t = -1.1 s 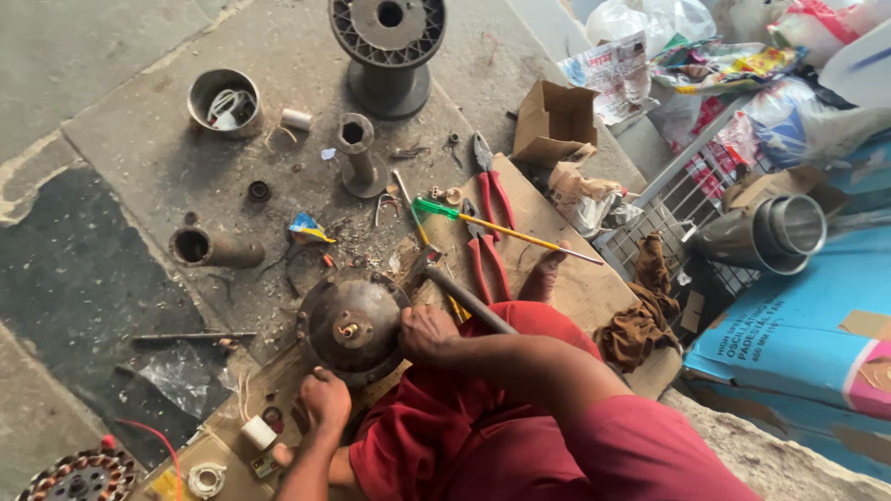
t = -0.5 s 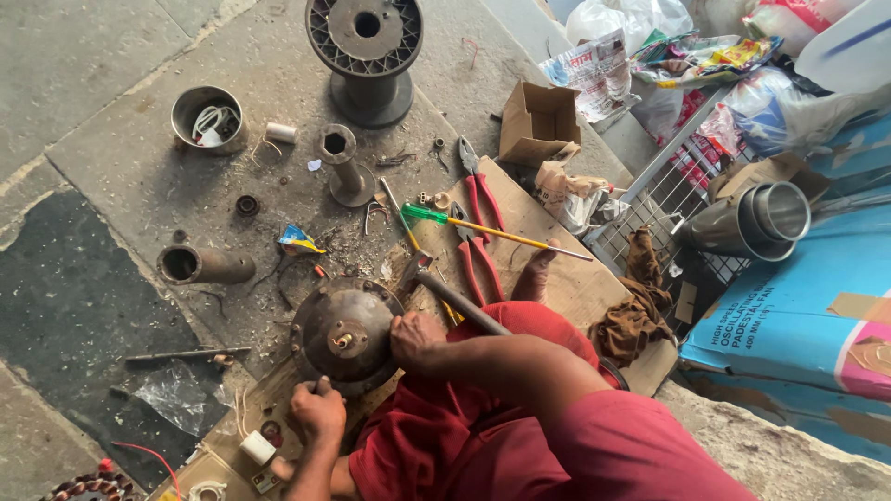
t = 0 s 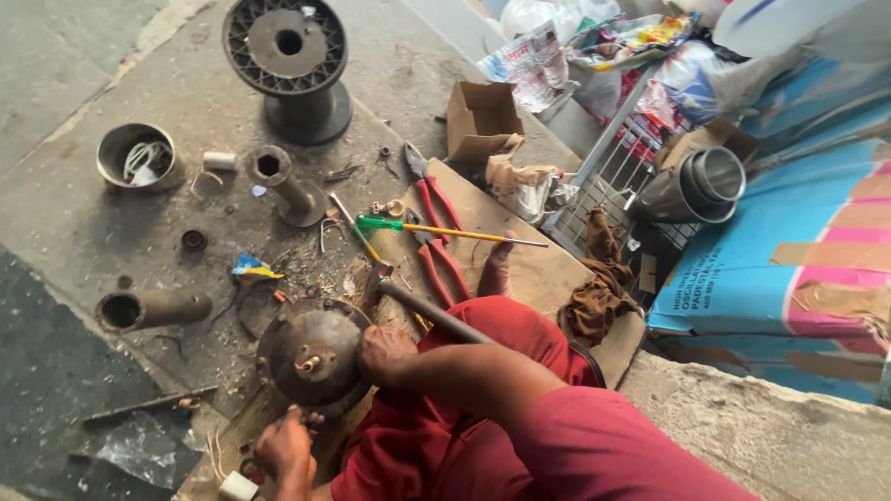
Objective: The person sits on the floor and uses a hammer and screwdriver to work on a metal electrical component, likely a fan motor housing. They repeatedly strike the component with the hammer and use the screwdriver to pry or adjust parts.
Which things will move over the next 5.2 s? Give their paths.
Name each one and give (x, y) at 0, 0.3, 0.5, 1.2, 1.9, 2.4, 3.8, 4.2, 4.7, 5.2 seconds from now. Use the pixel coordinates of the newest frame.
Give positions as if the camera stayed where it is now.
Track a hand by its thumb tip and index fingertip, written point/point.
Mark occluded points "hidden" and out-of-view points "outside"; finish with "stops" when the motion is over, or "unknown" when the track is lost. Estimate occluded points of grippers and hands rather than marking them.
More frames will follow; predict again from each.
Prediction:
green-handled screwdriver with yellow shaft: (434, 230) (434, 230) (434, 230) (418, 239) (426, 278) (367, 359) hidden (347, 391) (352, 368) (341, 369)
round metal fan motor housing: (315, 359) (319, 362) (323, 360) (332, 374) (327, 364) (329, 366) (330, 358) (326, 355) (312, 349) (286, 361)
left hand: (293, 404)/(297, 422) (298, 405)/(299, 420) (311, 411)/(302, 414) (326, 424)/(323, 436) (323, 415)/(325, 424) (322, 413)/(323, 419) (322, 397)/(320, 398) (313, 399)/(313, 404) (332, 386)/(331, 383) (347, 346)/(344, 358)
right hand: (370, 347)/(379, 350) (375, 349)/(382, 348) (390, 281)/(392, 257) (421, 240)/(411, 218) (437, 276)/(460, 206) (393, 318)/(398, 283) (349, 435)/(360, 448) (327, 362)/(338, 337) (347, 350)/(344, 335) (326, 354)/(338, 335)

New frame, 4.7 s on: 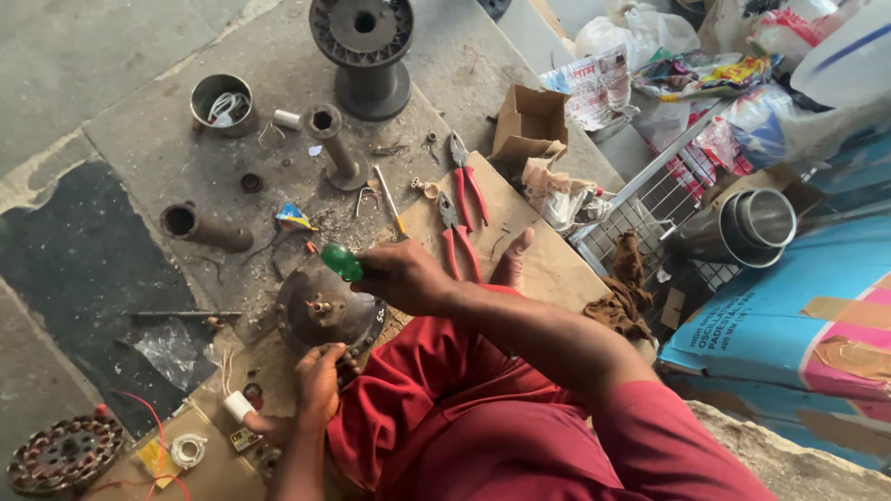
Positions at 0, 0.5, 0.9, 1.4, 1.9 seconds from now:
round metal fan motor housing: (329, 309) (304, 315) (307, 318) (307, 306) (302, 310)
left hand: (340, 346)/(340, 344) (360, 313)/(356, 324) (356, 289)/(348, 295) (338, 290)/(333, 292) (326, 296)/(323, 291)
right hand: (352, 289)/(352, 275) (333, 287)/(346, 272) (333, 322)/(317, 249) (310, 295)/(302, 287) (300, 283)/(296, 288)

